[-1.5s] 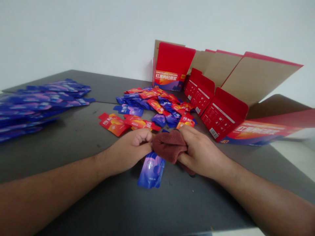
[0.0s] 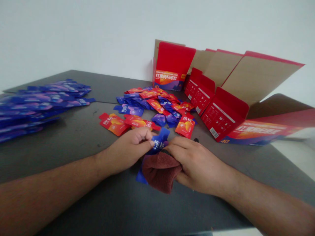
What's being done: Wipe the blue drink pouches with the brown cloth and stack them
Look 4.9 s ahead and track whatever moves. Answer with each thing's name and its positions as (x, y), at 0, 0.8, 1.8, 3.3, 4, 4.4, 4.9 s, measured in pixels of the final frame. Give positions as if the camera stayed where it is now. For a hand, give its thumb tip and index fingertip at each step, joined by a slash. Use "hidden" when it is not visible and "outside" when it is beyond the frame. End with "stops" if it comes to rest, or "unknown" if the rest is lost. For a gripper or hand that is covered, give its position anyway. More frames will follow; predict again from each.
brown cloth: (161, 171) (172, 141) (165, 158) (173, 140) (173, 139) (160, 186) (162, 169)
blue drink pouch: (155, 149) (154, 164) (150, 168) (155, 163) (155, 162) (155, 153) (156, 148)
right hand: (170, 167)/(161, 161) (179, 147)/(179, 144) (175, 160)/(171, 156) (181, 144)/(179, 141) (180, 143)/(179, 140) (166, 176)/(157, 167) (170, 164)/(165, 159)

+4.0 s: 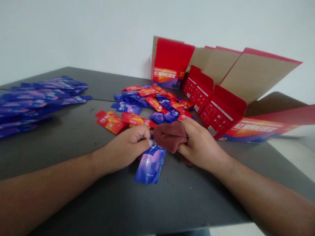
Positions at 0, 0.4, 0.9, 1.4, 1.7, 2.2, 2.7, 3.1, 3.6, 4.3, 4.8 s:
brown cloth: (171, 136) (157, 182) (159, 166) (181, 125) (192, 126) (187, 138) (179, 152) (180, 139) (181, 135) (171, 139) (160, 164)
blue drink pouch: (152, 159) (152, 150) (153, 145) (155, 157) (149, 146) (141, 160) (143, 161) (153, 154) (154, 153) (150, 159) (156, 140)
left hand: (154, 141)/(148, 146) (152, 137)/(147, 143) (152, 138)/(146, 143) (153, 141)/(146, 146) (149, 131)/(149, 129) (157, 144)/(156, 150) (160, 142)/(160, 145) (153, 137)/(148, 144) stops
right hand: (178, 140)/(177, 137) (163, 173)/(154, 164) (168, 160)/(162, 156) (179, 129)/(177, 122) (188, 118)/(184, 117) unknown

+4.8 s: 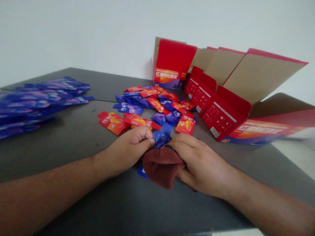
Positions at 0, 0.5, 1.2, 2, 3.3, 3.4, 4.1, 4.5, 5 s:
brown cloth: (162, 167) (161, 175) (160, 172) (159, 183) (171, 141) (163, 159) (172, 141) (158, 178) (171, 142)
blue drink pouch: (157, 142) (155, 148) (156, 146) (154, 150) (152, 161) (147, 168) (153, 161) (154, 149) (152, 162)
right hand: (173, 161)/(166, 155) (172, 167)/(163, 162) (170, 167)/(163, 161) (168, 175)/(157, 167) (180, 144)/(178, 142) (174, 159)/(169, 155) (180, 144)/(178, 141) (167, 172)/(158, 162) (180, 145)/(177, 142)

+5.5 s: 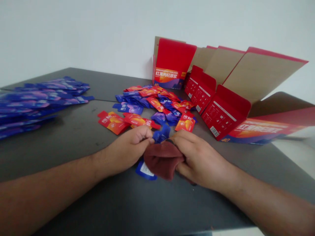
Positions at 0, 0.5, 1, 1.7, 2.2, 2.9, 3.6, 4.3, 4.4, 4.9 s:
brown cloth: (163, 159) (168, 148) (168, 146) (158, 189) (175, 134) (165, 155) (158, 178) (164, 155) (157, 177) (172, 137)
blue drink pouch: (147, 167) (149, 164) (150, 163) (154, 150) (154, 157) (148, 166) (154, 148) (148, 165) (154, 147) (153, 159)
right hand: (173, 157)/(167, 150) (178, 150)/(175, 147) (178, 149)/(175, 146) (164, 178)/(153, 169) (180, 138)/(179, 135) (175, 154)/(170, 149) (167, 170)/(159, 162) (174, 156)/(172, 155) (166, 170)/(159, 163) (180, 142)/(179, 140)

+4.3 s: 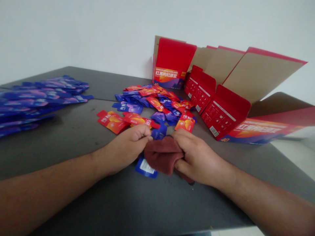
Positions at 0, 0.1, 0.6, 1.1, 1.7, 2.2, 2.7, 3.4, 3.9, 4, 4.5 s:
brown cloth: (163, 154) (156, 177) (172, 136) (159, 173) (158, 173) (170, 150) (181, 132) (176, 137) (176, 137) (176, 137) (185, 125)
blue drink pouch: (147, 165) (154, 146) (152, 158) (154, 146) (153, 145) (150, 140) (55, 87) hidden hidden hidden hidden
left hand: (155, 137)/(148, 144) (154, 136)/(148, 143) (155, 140)/(150, 146) (155, 138)/(149, 144) (154, 137)/(149, 143) (146, 127)/(142, 132) (34, 76)/(32, 83) outside outside/(6, 119) outside/(7, 110) (92, 109)/(101, 108)
right hand: (174, 156)/(172, 154) (165, 170)/(158, 162) (179, 142)/(178, 139) (167, 166)/(158, 158) (168, 164)/(160, 158) unknown

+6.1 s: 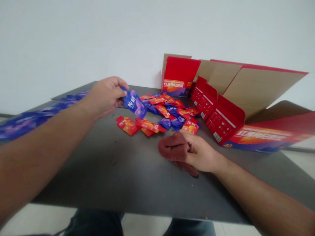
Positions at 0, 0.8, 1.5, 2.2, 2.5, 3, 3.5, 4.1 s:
brown cloth: (175, 149) (171, 155) (175, 144) (181, 137) (162, 171) (159, 178) (162, 171) (169, 149)
blue drink pouch: (134, 103) (156, 162) (161, 149) (162, 148) (162, 147) (161, 150) (162, 148) (161, 160)
left hand: (128, 96)/(127, 88) (160, 138)/(163, 133) (158, 135)/(156, 138) (158, 137)/(153, 139) (159, 139)/(155, 142) stops
right hand: (174, 150)/(171, 146) (165, 159)/(160, 151) (170, 144)/(169, 144) (178, 140)/(179, 139) (167, 165)/(158, 158) (166, 168)/(157, 160) (169, 163)/(159, 156) (176, 149)/(172, 145)

